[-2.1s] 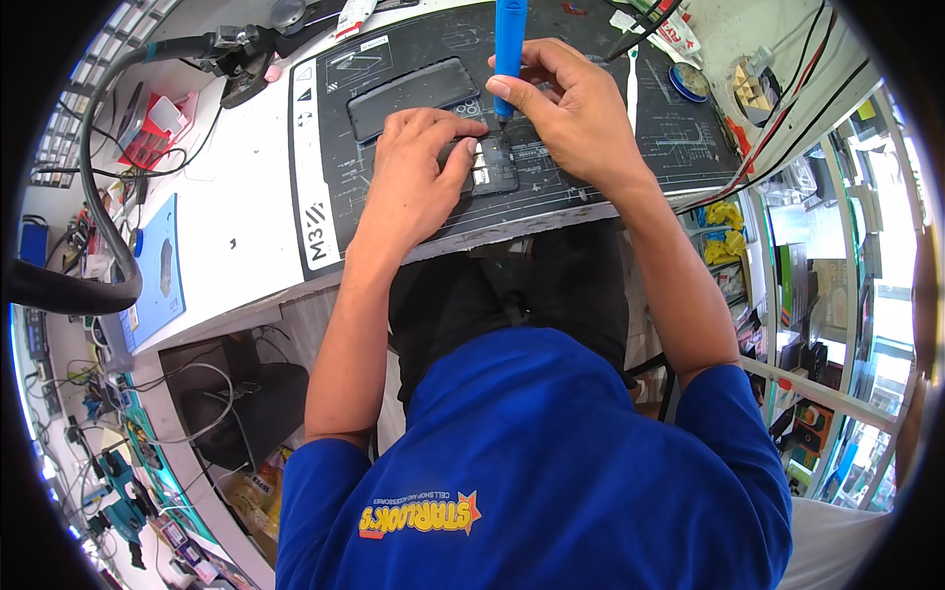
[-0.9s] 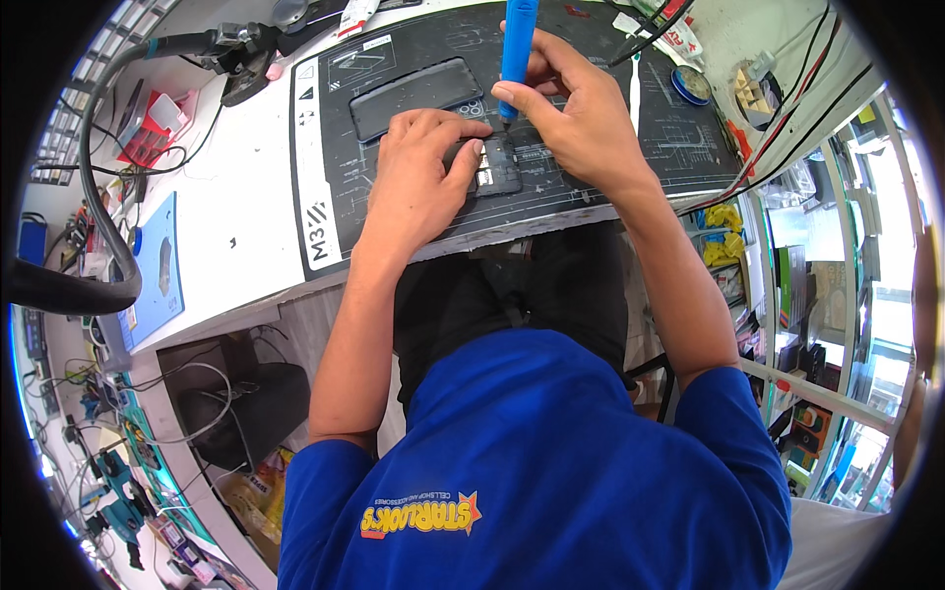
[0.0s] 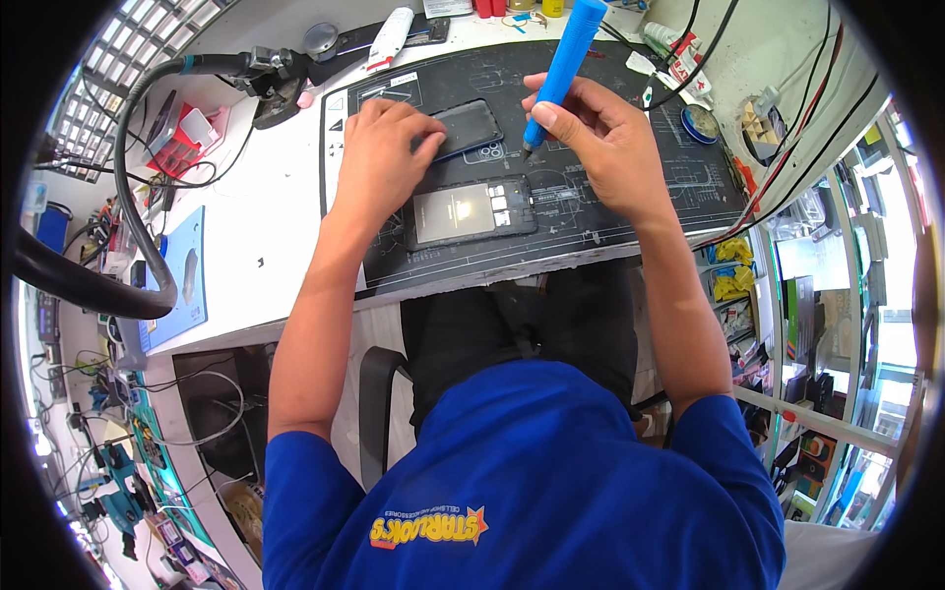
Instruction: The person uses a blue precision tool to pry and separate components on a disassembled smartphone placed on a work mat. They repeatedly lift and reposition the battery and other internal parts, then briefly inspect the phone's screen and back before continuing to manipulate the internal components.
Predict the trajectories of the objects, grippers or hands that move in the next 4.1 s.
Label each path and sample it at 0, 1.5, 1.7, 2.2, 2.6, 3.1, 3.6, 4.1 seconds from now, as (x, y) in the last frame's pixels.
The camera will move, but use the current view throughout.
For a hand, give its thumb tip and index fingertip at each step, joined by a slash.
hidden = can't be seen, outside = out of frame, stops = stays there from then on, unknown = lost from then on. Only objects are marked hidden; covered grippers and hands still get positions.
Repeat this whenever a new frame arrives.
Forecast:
blue precision screwdriver: (564, 68) (635, 107) (633, 107) (590, 90) (593, 100) (569, 124) (580, 144) (595, 149)
left hand: (436, 136)/(435, 131) (491, 196)/(492, 183) (493, 197)/(490, 184) (492, 178)/(485, 173) (515, 190)/(507, 185) (521, 224)/(520, 214) (514, 228)/(524, 217) (515, 227)/(527, 217)
right hand: (533, 110)/(527, 84) (598, 125)/(587, 79) (595, 123)/(578, 78) (526, 138)/(533, 94) (548, 128)/(560, 112) (536, 174)/(550, 149) (541, 193)/(553, 163) (541, 198)/(562, 171)

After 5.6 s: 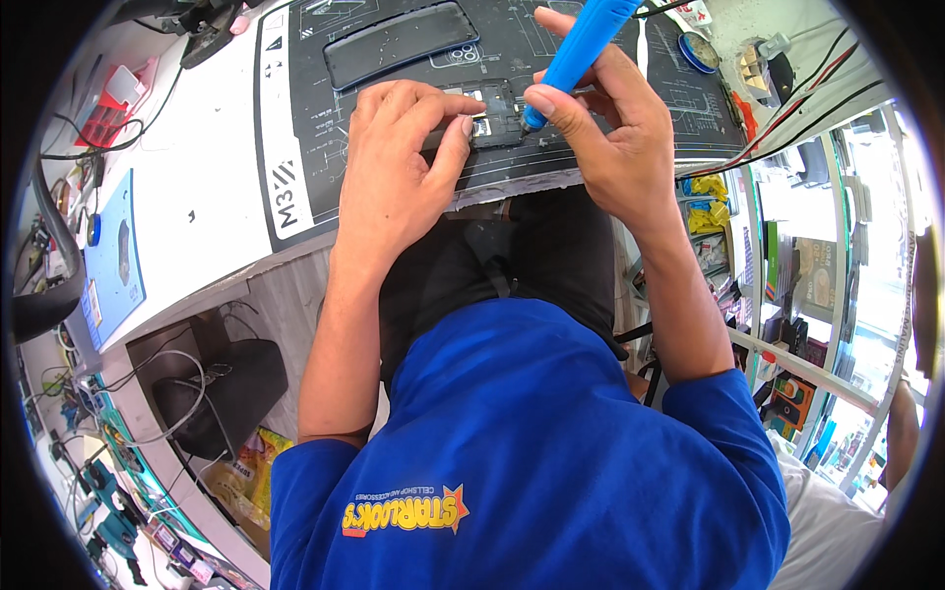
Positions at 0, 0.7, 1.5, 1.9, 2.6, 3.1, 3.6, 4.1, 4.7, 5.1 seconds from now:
blue precision screwdriver: (579, 49) (599, 11) (637, 46) (667, 52) (683, 56) (653, 49) (627, 60) (549, 35) (530, 37) (603, 34)
left hand: (463, 123)/(472, 109) (454, 120)/(464, 105) (410, 28)/(403, 28) (437, 43)/(419, 64) (459, 137)/(463, 120) (481, 140)/(476, 128) (467, 128)/(460, 113) (471, 146)/(462, 129) (449, 153)/(464, 135) (435, 183)/(454, 156)
right hand: (535, 99)/(545, 27) (549, 56)/(537, 12) (579, 86)/(584, 34) (618, 77)/(612, 29) (616, 80)/outside (580, 68)/(598, 28) (579, 61)/(589, 34) (494, 96)/(504, 50) (481, 98)/(493, 54) (547, 87)/(554, 55)

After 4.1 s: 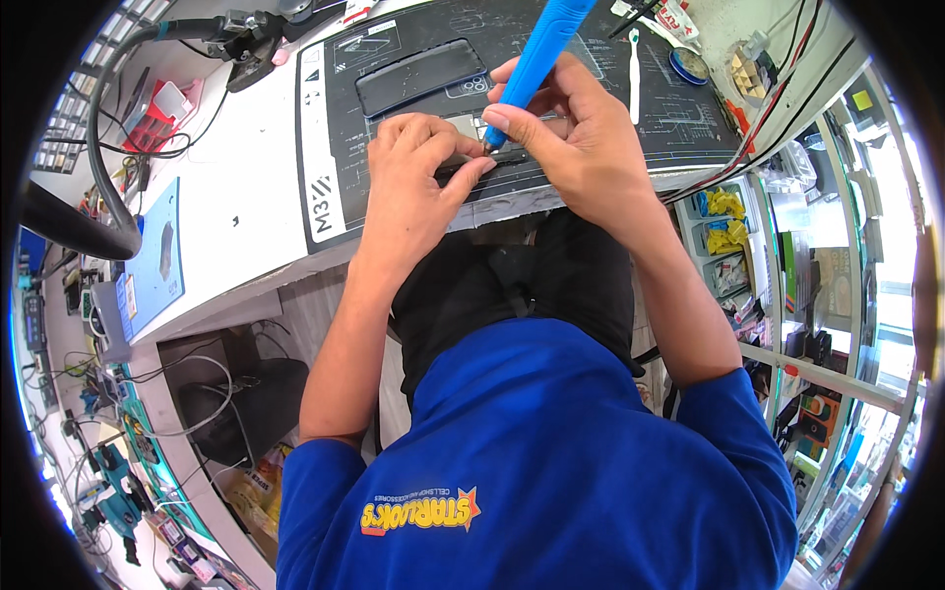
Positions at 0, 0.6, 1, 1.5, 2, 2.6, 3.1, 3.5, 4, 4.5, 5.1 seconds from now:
blue precision screwdriver: (534, 62) (519, 66) (583, 56) (583, 89) (610, 88) (627, 94) (595, 93) (597, 79) (590, 66) (600, 67) (546, 62)
left hand: (482, 165)/(474, 151) (463, 171)/(476, 156) (453, 200)/(469, 176) (446, 196)/(452, 176) (459, 186)/(457, 170) (457, 179)/(454, 160) (409, 116)/(408, 116) (405, 134)/(394, 106) (414, 150)/(405, 98) (438, 151)/(418, 99) (472, 162)/(479, 105)
right hand: (493, 117)/(501, 78) (482, 119)/(492, 83) (536, 106)/(543, 79) (546, 122)/(554, 93) (571, 119)/(579, 93) (584, 123)/(594, 95) (554, 123)/(564, 98) (543, 110)/(551, 86) (538, 83)/(555, 29) (511, 101)/(542, 38) (498, 104)/(509, 73)

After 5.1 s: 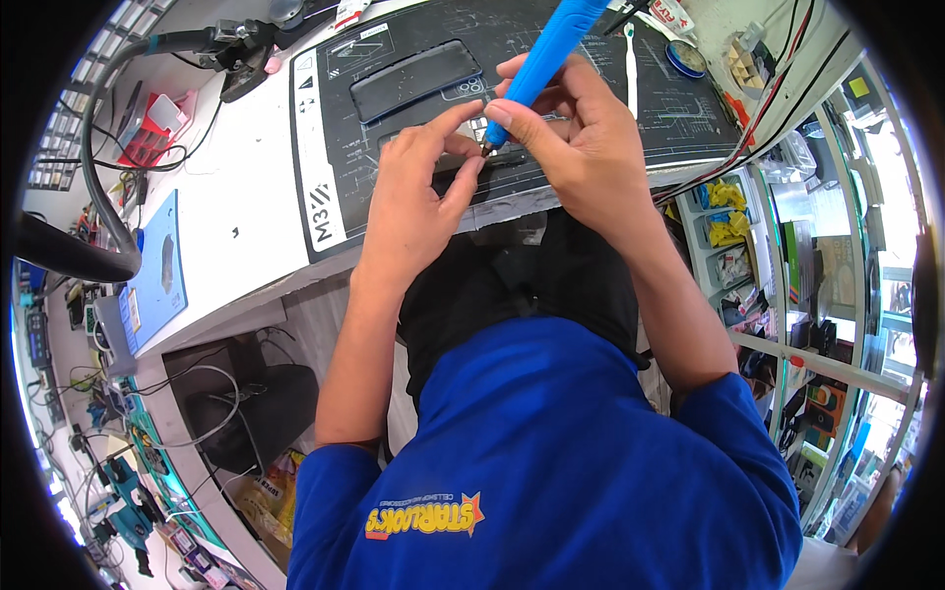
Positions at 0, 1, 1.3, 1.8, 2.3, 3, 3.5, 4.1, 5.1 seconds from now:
blue precision screwdriver: (542, 62) (533, 69) (521, 69) (520, 67) (505, 67) (500, 66) (527, 37) (587, 57) (552, 54)
left hand: (470, 164)/(476, 108) (454, 174)/(467, 118) (452, 171)/(462, 115) (450, 167)/(453, 111) (452, 166)/(457, 111) (454, 165)/(459, 113) (449, 163)/(450, 112) (404, 76)/(404, 68) (444, 130)/(437, 124)
right hand: (494, 106)/(504, 73) (484, 128)/(493, 90) (479, 131)/(485, 69) (478, 128)/(483, 43) (475, 124)/(471, 37) (471, 128)/(463, 43) (499, 70)/(486, 31) (561, 68)/(558, 48) (534, 65)/(521, 45)

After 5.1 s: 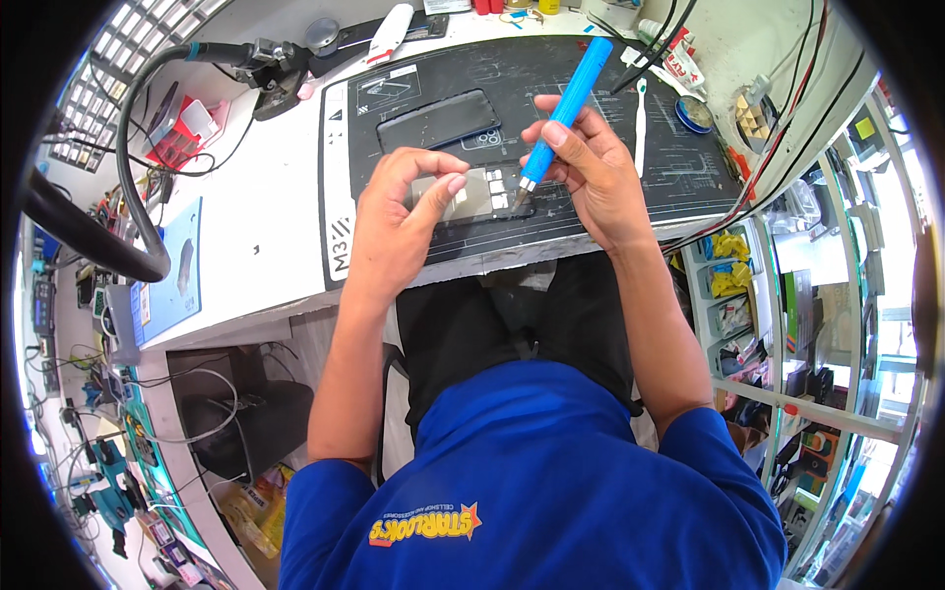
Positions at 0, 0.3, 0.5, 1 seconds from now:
blue precision screwdriver: (565, 114) (563, 91) (561, 100) (554, 71)
left hand: (461, 180)/(455, 173) (445, 182)/(459, 173) (433, 184)/(452, 175) (461, 169)/(459, 164)
right hand: (548, 124)/(538, 102) (528, 103)/(532, 67) (517, 118)/(530, 72) (506, 91)/(521, 55)

